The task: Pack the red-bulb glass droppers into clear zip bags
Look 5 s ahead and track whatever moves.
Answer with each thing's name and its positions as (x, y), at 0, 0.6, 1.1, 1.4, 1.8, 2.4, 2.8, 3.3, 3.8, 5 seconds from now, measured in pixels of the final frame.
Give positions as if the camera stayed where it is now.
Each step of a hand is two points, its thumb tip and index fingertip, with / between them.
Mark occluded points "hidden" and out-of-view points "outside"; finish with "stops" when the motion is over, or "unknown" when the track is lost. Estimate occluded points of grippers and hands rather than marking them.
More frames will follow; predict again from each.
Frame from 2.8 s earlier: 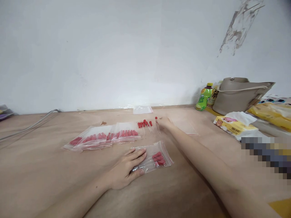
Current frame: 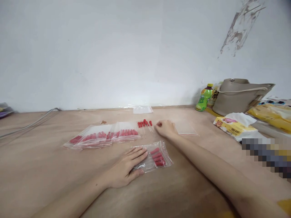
clear zip bag: (151, 157) (153, 157) (153, 156) (153, 156) (153, 156) (152, 156) (152, 156) (152, 156) (159, 149) (171, 127)
red-bulb glass dropper: (152, 127) (165, 124) (171, 137) (168, 137) (160, 149) (153, 150) (150, 152) (149, 151) hidden hidden
left hand: (143, 172)/(150, 153) (143, 171)/(150, 154) (143, 171)/(149, 156) (143, 171)/(149, 155) (143, 171)/(149, 152) (143, 170)/(149, 151) (143, 170)/(149, 151) (143, 170)/(149, 152) (141, 166)/(147, 147) (141, 166)/(145, 148)
right hand: (156, 126)/(157, 128) (163, 119)/(166, 115) (170, 134)/(175, 129) (172, 134)/(173, 131) (168, 149)/(164, 146) (161, 145)/(161, 145) (159, 145)/(156, 148) (161, 144)/(159, 146) (165, 136)/(165, 138) (180, 126)/(181, 128)

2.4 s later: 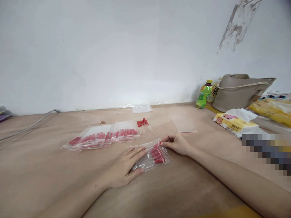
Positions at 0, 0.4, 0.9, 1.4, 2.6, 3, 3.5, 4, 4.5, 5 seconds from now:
clear zip bag: (150, 156) (150, 156) (151, 155) (157, 148) (169, 126) stops
clear zip bag: (185, 125) (185, 125) (185, 125) (185, 125) (182, 123) (146, 139) (144, 152) (147, 156) stops
red-bulb glass dropper: hidden hidden hidden hidden hidden hidden hidden hidden (159, 124) (165, 134)
left hand: (143, 170)/(149, 151) (143, 169)/(149, 150) (143, 169)/(148, 151) (141, 166)/(146, 146) (141, 165)/(144, 148) (132, 153)/(136, 137) (141, 166)/(148, 154) (142, 171)/(151, 159) (142, 171)/(150, 159) (141, 170)/(149, 157)
right hand: (160, 144)/(160, 144) (159, 144)/(155, 147) (160, 143)/(158, 145) (164, 134)/(165, 136) (179, 124)/(181, 126) (154, 142)/(155, 143) (160, 129)/(157, 129) (149, 125)/(150, 122) (157, 126)/(159, 113) (165, 132)/(168, 125)

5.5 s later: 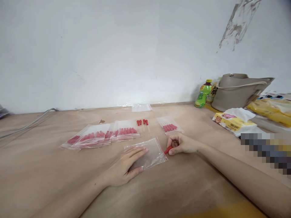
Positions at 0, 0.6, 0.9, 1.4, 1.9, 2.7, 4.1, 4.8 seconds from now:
red-bulb glass dropper: (162, 155) (157, 153) (157, 155) (155, 157) (154, 155) (155, 156) (152, 161) (152, 161)
red-bulb glass dropper: (148, 127) (148, 127) (148, 127) (148, 127) (148, 127) (148, 127) (150, 124) (166, 138)
right hand: (170, 154)/(170, 149) (163, 155)/(166, 151) (162, 158)/(165, 153) (162, 158)/(162, 155) (160, 150)/(158, 152) (159, 148)/(164, 147) (150, 125)/(150, 118) (171, 133)/(173, 130)

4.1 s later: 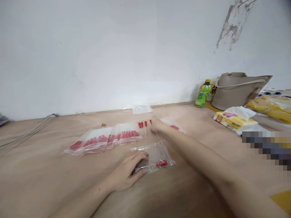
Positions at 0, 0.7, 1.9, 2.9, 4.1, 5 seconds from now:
red-bulb glass dropper: (152, 126) (170, 140) (155, 159) (156, 160) hidden hidden
red-bulb glass dropper: (146, 128) (146, 128) (146, 128) (169, 131) (155, 155) (154, 157)
red-bulb glass dropper: (142, 129) (142, 129) (142, 129) (142, 129) (142, 129) (158, 124)
red-bulb glass dropper: (140, 129) (140, 129) (140, 129) (140, 129) (140, 129) (156, 125)
left hand: (145, 170)/(150, 161) (145, 170)/(151, 155) (146, 170)/(152, 156) (146, 170)/(151, 159) (146, 170)/(152, 156) (146, 170)/(149, 161)
right hand: (152, 126)/(151, 120) (175, 135)/(176, 132) (168, 150)/(165, 151) (167, 127)/(168, 116) (167, 146)/(166, 148) (156, 127)/(156, 126)

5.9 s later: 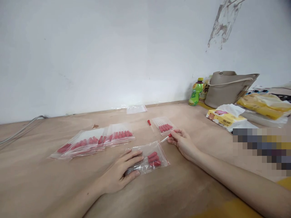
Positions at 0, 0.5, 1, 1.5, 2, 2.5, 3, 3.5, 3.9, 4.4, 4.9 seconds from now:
red-bulb glass dropper: (166, 139) (157, 150) (151, 151) (148, 152) (146, 155) (146, 155) (146, 155) hidden hidden hidden hidden
red-bulb glass dropper: (151, 126) (151, 126) (151, 126) (151, 126) (151, 126) (152, 121) (163, 136) (155, 147) (149, 151) (144, 153) hidden
left hand: (138, 172)/(145, 158) (138, 171)/(145, 154) (138, 172)/(145, 155) (138, 172)/(144, 154) (138, 172)/(143, 157) (138, 173)/(144, 158) (138, 173)/(144, 153) (138, 172)/(143, 153) (138, 171)/(144, 153) (138, 172)/(145, 154) (139, 172)/(147, 156)
right hand: (170, 131)/(174, 132) (162, 148)/(162, 146) (157, 152)/(159, 148) (160, 152)/(156, 151) (157, 127)/(156, 126) (151, 122)/(150, 113) (168, 131)/(170, 129) (163, 147)/(163, 144) (157, 150)/(155, 152) (152, 146)/(155, 148) (153, 147)/(158, 147)

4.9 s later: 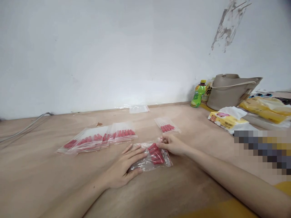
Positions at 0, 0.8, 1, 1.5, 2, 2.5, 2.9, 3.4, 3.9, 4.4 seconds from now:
clear zip bag: (166, 126) (166, 126) (165, 125) (157, 126) (157, 127) (154, 126) (154, 127) (153, 126) (153, 126) (155, 127)
clear zip bag: (151, 156) (134, 130) (131, 129) stops
left hand: (142, 169)/(149, 154) (139, 168)/(144, 154) (139, 168)/(145, 154) (152, 146)/(155, 138) (144, 140)/(145, 137) (150, 136)/(149, 136) (150, 136)/(149, 136) (160, 133)/(160, 134) (161, 133)/(159, 136) (150, 134)/(149, 137)
right hand: (156, 145)/(160, 146) (141, 127)/(143, 129) (157, 125)/(160, 131) (154, 134)/(152, 128) (168, 137)/(164, 130) (167, 135)/(163, 130) (165, 132)/(164, 134) (164, 132)/(166, 135) (164, 132)/(165, 136) (167, 131)/(167, 134)

